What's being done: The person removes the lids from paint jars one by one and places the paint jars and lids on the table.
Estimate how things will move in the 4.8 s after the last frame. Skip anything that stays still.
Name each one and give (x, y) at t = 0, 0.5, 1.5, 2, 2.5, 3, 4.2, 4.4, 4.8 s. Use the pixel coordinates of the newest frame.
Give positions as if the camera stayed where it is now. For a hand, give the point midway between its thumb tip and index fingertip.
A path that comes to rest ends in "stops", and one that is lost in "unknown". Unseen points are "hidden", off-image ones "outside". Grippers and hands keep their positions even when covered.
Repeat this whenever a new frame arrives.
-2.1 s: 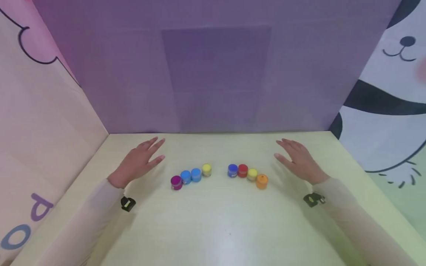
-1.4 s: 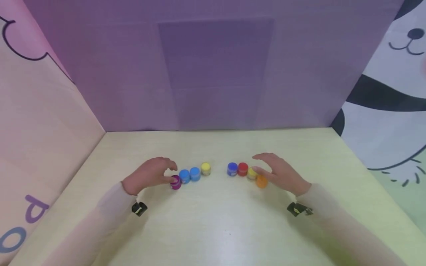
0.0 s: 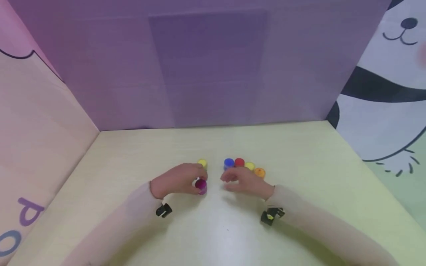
purple paint jar: (202, 190) (216, 193) (218, 189) stops
purple jar lid: (200, 184) (216, 187) (217, 184) stops
left hand: (204, 187) (222, 191) (223, 186) (223, 188) (221, 189) (222, 190) (225, 189) stops
right hand: (224, 184) (222, 192) (217, 188) stops

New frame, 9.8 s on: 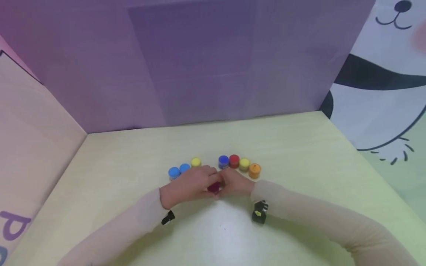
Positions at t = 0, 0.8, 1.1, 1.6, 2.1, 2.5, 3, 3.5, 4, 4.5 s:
purple jar lid: (214, 187) (213, 185) (214, 185) (213, 188) (212, 184) (204, 193) (200, 225) (201, 230) stops
left hand: (220, 190) (218, 190) (218, 189) (218, 188) (217, 188) (208, 196) (202, 227) (205, 233) (209, 219) (212, 195)
right hand: (212, 190) (213, 190) (213, 189) (214, 190) (214, 190) (213, 191) (214, 192) (214, 192) (215, 192) (220, 186)

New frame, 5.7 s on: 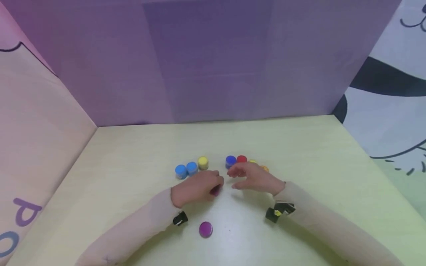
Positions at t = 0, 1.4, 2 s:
purple paint jar: (216, 190) (165, 175) (165, 175)
left hand: (219, 192) (167, 179) (173, 172)

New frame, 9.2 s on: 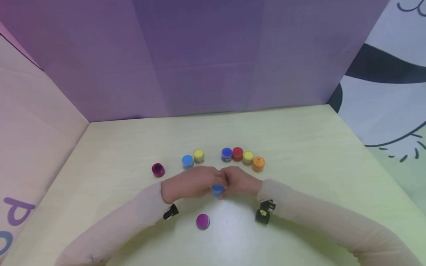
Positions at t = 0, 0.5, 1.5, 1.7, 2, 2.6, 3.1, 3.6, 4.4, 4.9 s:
light blue paint jar: (218, 192) (218, 192) (219, 188) (219, 191) (218, 192) (219, 190) (218, 190) (218, 187) (218, 184) (218, 188)
light blue jar lid: (218, 188) (218, 188) (218, 184) (218, 186) (218, 189) (217, 185) (216, 185) (221, 222) stops
left hand: (222, 189) (223, 187) (222, 186) (224, 188) (222, 188) (224, 187) (222, 188) (226, 224) (227, 210) (221, 189)

